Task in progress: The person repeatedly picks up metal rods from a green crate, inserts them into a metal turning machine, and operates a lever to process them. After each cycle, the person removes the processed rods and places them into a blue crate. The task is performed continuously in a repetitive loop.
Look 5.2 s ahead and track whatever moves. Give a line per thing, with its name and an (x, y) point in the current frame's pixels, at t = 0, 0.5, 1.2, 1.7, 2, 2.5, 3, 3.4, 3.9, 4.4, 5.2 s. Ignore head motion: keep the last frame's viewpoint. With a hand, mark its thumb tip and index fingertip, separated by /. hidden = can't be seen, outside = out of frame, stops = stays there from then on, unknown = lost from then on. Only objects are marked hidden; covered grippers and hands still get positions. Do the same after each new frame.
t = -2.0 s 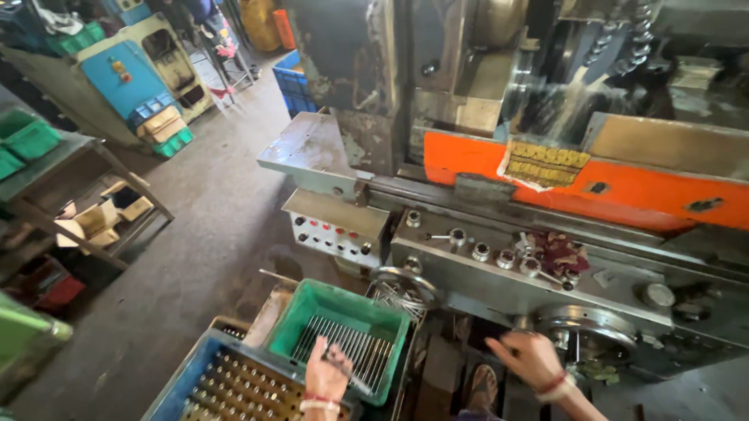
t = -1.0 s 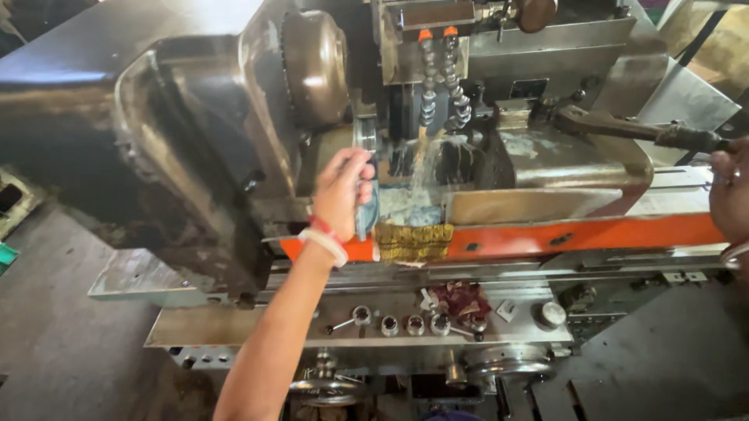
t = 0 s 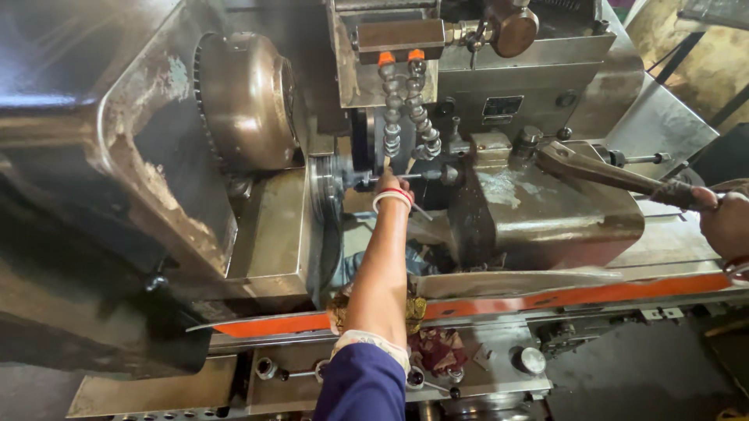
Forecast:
slim steel rod: (418, 209) (416, 213) (410, 209) (408, 204) (408, 208) (418, 203) (410, 207) (390, 183) (391, 180) (394, 178) (343, 240)
slim steel rod: (404, 177) (404, 177) (403, 175) (399, 175) (401, 175) (390, 188) (377, 201) (379, 190) (382, 190) (387, 187) (217, 355)
small metal rod clamp: (367, 179) (367, 179) (368, 178) (365, 176) (365, 178) (366, 188) (362, 204) (353, 197) (355, 201) (320, 239) (215, 352)
left hand: (385, 158)/(394, 168) (386, 159)/(394, 170) (381, 159)/(393, 164) (367, 155)/(389, 164) (365, 160)/(380, 166) (372, 173)/(382, 171) (374, 184)/(384, 178) (360, 170)/(363, 169) (361, 172)/(362, 170) (362, 172)/(364, 170) (246, 346)/(233, 345)
right hand: (685, 175)/(702, 217) (687, 178)/(703, 217) (683, 179)/(697, 213) (678, 174)/(687, 212) (675, 175)/(674, 207) (666, 197)/(680, 221) unknown

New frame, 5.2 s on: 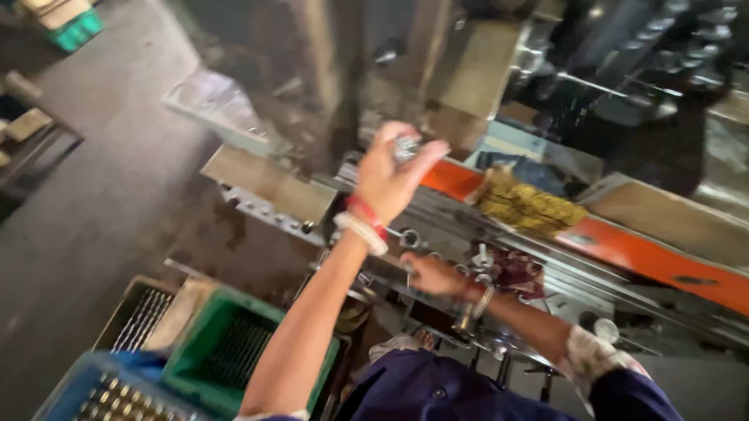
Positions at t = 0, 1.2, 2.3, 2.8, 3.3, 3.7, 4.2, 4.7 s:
slim steel rod: (405, 149) (216, 333) outside outside outside hidden hidden hidden
slim steel rod: hidden hidden hidden hidden (251, 400) outside outside outside
small metal rod clamp: (404, 146) (195, 346) outside outside outside outside (234, 406) outside
left hand: (437, 152)/(418, 149) (199, 321)/(206, 335) outside outside outside outside (226, 393)/(236, 393) outside
right hand: (408, 278)/(400, 257) (237, 314)/(246, 332) (226, 400)/(225, 392) (264, 387)/(267, 387) (246, 411)/(245, 401) outside outside outside

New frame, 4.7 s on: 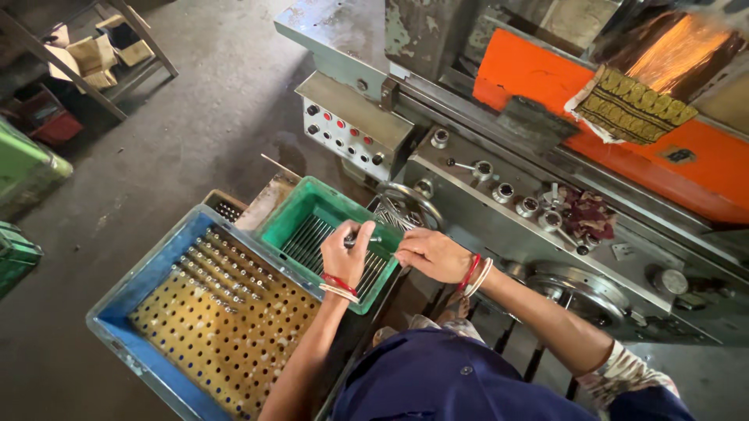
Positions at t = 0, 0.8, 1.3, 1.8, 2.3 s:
slim steel rod: (366, 239) (355, 302) (365, 226) (335, 272) (386, 207)
small metal rod clamp: (350, 240) (374, 256) (365, 223) (317, 252) (377, 179)
left hand: (368, 223)/(362, 233) (375, 231)/(374, 252) (384, 209)/(383, 232) (311, 230)/(317, 237) (376, 165)/(377, 166)
right hand: (400, 258)/(401, 259) (396, 261)/(398, 265) (405, 245)/(421, 267) (553, 300)/(548, 327) (606, 353)/(610, 358)

